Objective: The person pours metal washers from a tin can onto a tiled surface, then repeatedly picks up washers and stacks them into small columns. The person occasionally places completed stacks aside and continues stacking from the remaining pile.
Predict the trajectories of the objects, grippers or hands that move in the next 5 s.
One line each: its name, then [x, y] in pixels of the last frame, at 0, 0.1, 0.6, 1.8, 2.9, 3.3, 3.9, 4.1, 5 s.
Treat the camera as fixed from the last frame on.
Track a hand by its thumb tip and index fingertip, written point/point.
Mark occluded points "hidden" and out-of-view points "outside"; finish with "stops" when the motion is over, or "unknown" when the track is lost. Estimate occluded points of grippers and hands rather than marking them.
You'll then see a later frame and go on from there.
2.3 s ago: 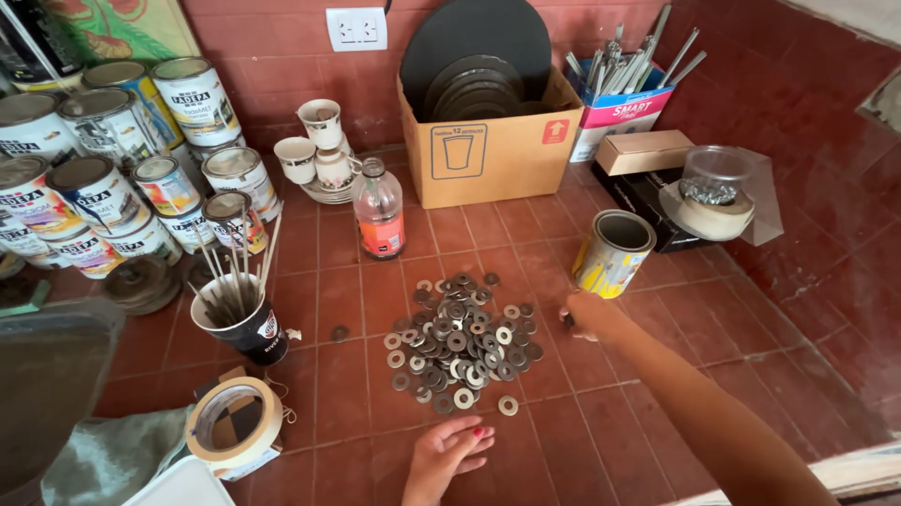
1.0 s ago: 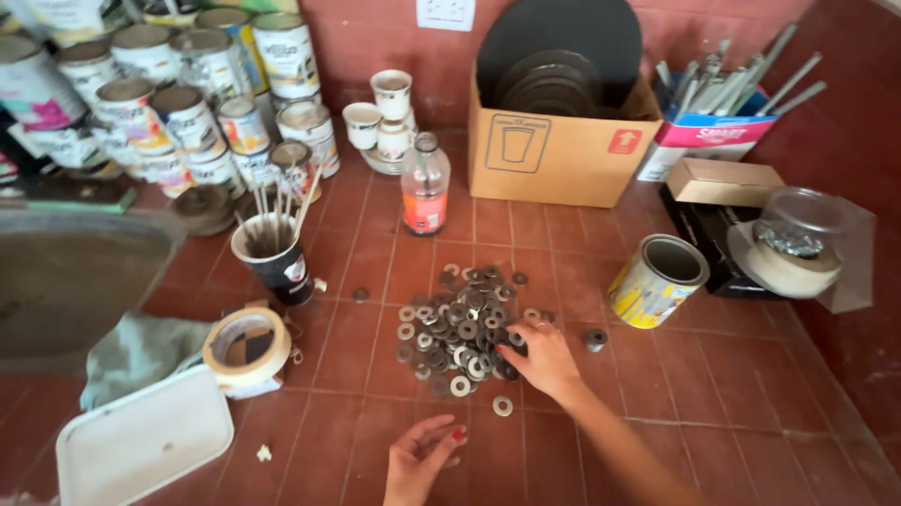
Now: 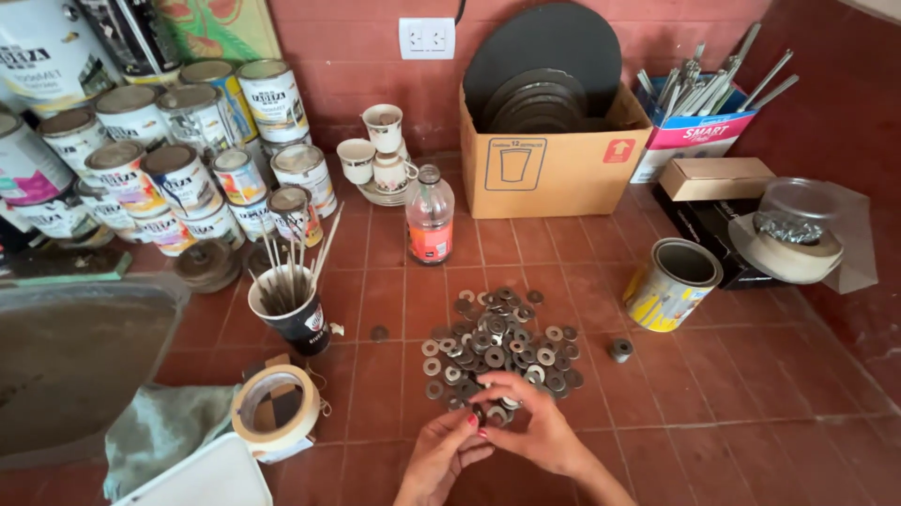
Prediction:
stack of metal washers: [476, 413] [477, 419] [470, 414] [474, 411] [467, 396] [476, 406] [466, 413] [466, 412] [483, 384]
left hand: [476, 420]/[482, 412] [479, 431]/[481, 413] [472, 425]/[467, 402] [476, 421]/[475, 393] [470, 404]/[472, 383] [478, 419]/[479, 398] [469, 425]/[470, 403] [468, 423]/[468, 400] [482, 396]/[480, 375]
right hand: [480, 431]/[480, 380] [484, 434]/[474, 386] [475, 346]/[484, 328] [530, 355]/[531, 333] [491, 402]/[488, 370] [480, 429]/[471, 393] [498, 355]/[497, 334] [482, 353]/[484, 327] [497, 406]/[489, 370]

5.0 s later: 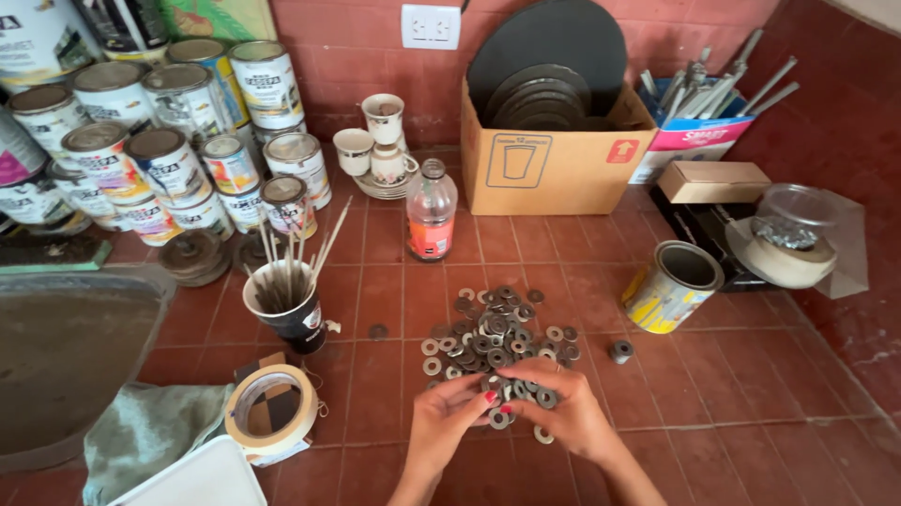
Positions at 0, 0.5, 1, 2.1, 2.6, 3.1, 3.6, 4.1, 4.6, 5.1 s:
stack of metal washers: [491, 385] [503, 389] [493, 401] [464, 387] [481, 397] [478, 392] [475, 394] [472, 391] [481, 403] [484, 408]
left hand: [490, 397]/[486, 375] [503, 399]/[502, 378] [499, 415]/[495, 386] [470, 399]/[465, 374] [485, 409]/[485, 389] [486, 404]/[483, 382] [484, 404]/[485, 385] [483, 401]/[483, 382] [487, 417]/[488, 395] [493, 425]/[491, 402]
right hand: [506, 407]/[499, 371] [508, 412]/[502, 378] [506, 426]/[482, 381] [492, 384]/[488, 353] [485, 426]/[477, 382] [523, 397]/[513, 358] [519, 369]/[523, 359] [505, 384]/[510, 373] [483, 427]/[473, 390] [487, 431]/[471, 395]

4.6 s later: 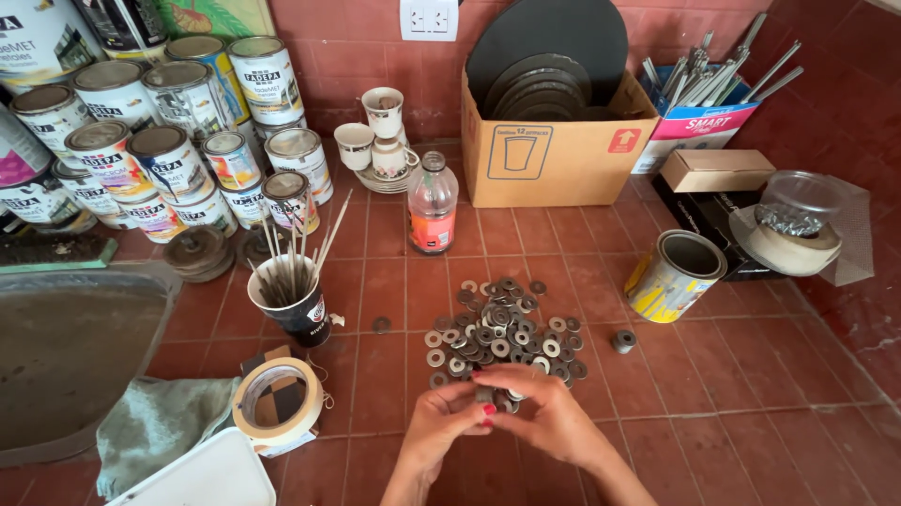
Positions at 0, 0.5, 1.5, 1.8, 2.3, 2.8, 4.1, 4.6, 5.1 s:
stack of metal washers: [483, 395] [487, 399] [470, 383] [469, 375] [486, 389] [485, 393] [471, 374] [472, 377] [481, 388]
left hand: [490, 409]/[490, 387] [495, 416]/[494, 394] [480, 398]/[474, 372] [476, 391]/[471, 363] [493, 406]/[490, 381] [495, 407]/[494, 384] [481, 388]/[475, 365] [480, 390]/[475, 367] [493, 403]/[496, 380]
right hand: [485, 418]/[474, 382] [490, 422]/[473, 387] [482, 342]/[480, 321] [489, 385]/[481, 350] [489, 413]/[480, 371] [486, 413]/[470, 382] [494, 375]/[492, 323] [486, 394]/[476, 364] [480, 405]/[469, 376]

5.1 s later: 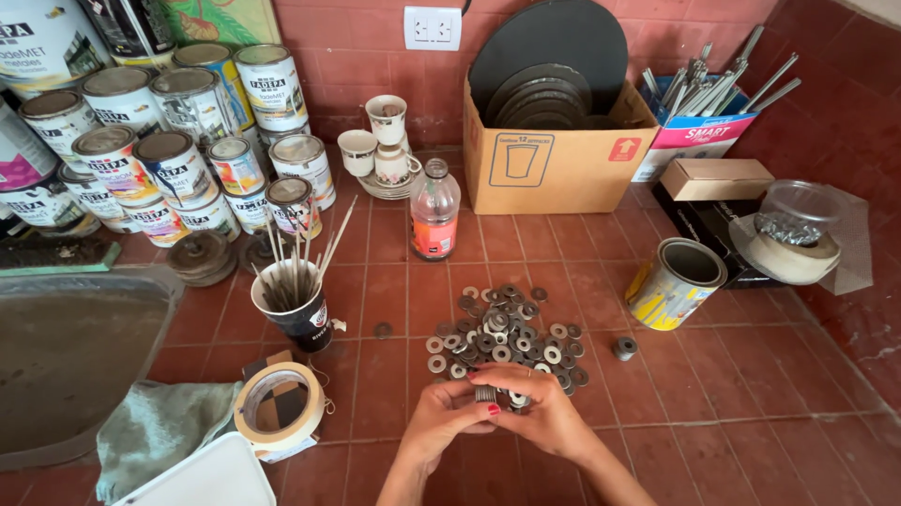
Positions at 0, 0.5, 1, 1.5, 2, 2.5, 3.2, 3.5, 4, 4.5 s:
stack of metal washers: [484, 394] [473, 388] [475, 391] [477, 388] [476, 391] [476, 398] [465, 392] [478, 406] [485, 410] [503, 421]
left hand: [496, 410]/[499, 387] [485, 402]/[479, 377] [488, 403]/[484, 382] [488, 402]/[483, 385] [487, 400]/[486, 384] [487, 399]/[480, 388] [479, 396]/[487, 385] [476, 400]/[484, 396] [467, 387]/[508, 382] [480, 406]/[520, 395]
right hand: [483, 411]/[473, 381] [536, 369]/[525, 349] [514, 370]/[520, 364] [493, 407]/[496, 351] [514, 377]/[513, 333] [498, 360]/[503, 351] [492, 397]/[481, 371] [490, 414]/[466, 381] [493, 422]/[490, 410] [504, 441]/[504, 430]

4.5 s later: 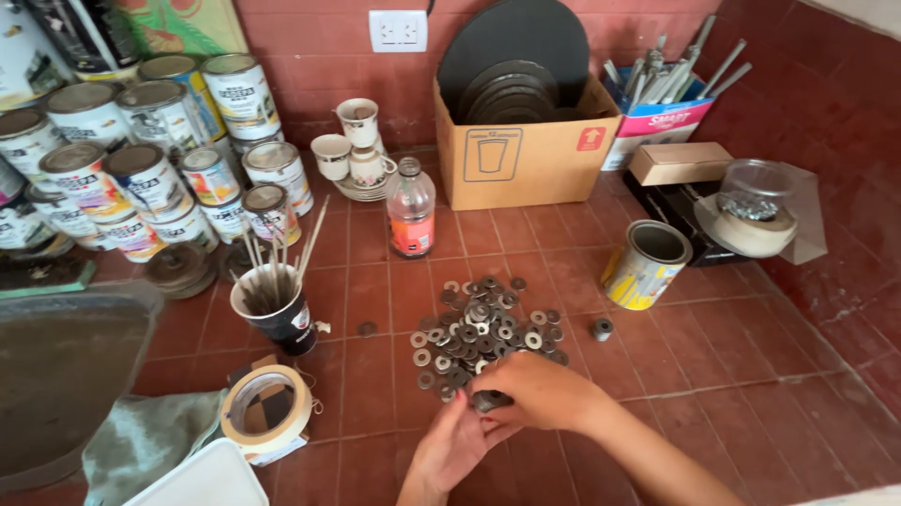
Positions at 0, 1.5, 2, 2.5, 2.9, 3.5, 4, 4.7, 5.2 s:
stack of metal washers: [487, 401] [628, 338] stops
left hand: [465, 390]/[503, 377] [514, 442]/[489, 406] [507, 439]/[485, 408] [480, 425]/[467, 397] [465, 405]/[458, 384] [456, 399]/[453, 382] [462, 366]/[470, 359] [469, 377]/[463, 351] [468, 373]/[461, 353]
right hand: [489, 420]/[488, 409] [632, 351]/[619, 338] [634, 350]/[625, 342] [637, 363]/[618, 322] [494, 347]/[491, 335] [481, 345]/[463, 329] [471, 364]/[463, 323] [472, 339]/[481, 324] [468, 341]/[476, 328]

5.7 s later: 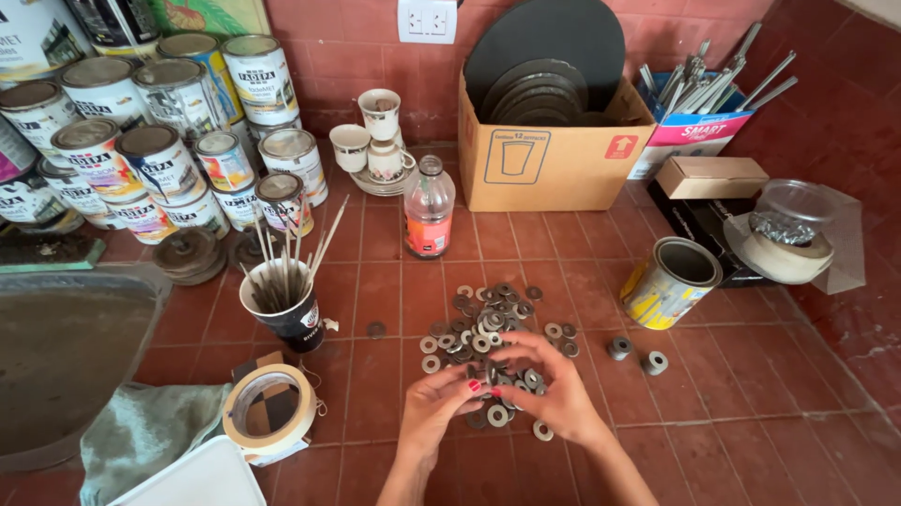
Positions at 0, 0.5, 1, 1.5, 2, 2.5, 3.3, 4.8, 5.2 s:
small stack of metal washers: [473, 372] [485, 385] [492, 387] [480, 384] [480, 384] [471, 378] [495, 394] [468, 398] [468, 394]
left hand: [478, 383]/[479, 366] [489, 395]/[490, 379] [495, 399]/[495, 378] [487, 394]/[484, 370] [486, 396]/[483, 371] [478, 390]/[473, 364] [499, 406]/[498, 385] [479, 413]/[472, 384] [474, 404]/[472, 381]
right hand: [496, 391]/[502, 339] [491, 409]/[494, 351] [498, 407]/[495, 359] [527, 365]/[517, 347] [495, 359]/[505, 347] [500, 383]/[506, 346] [500, 411]/[490, 381] [501, 368]/[501, 348] [485, 398]/[481, 342]

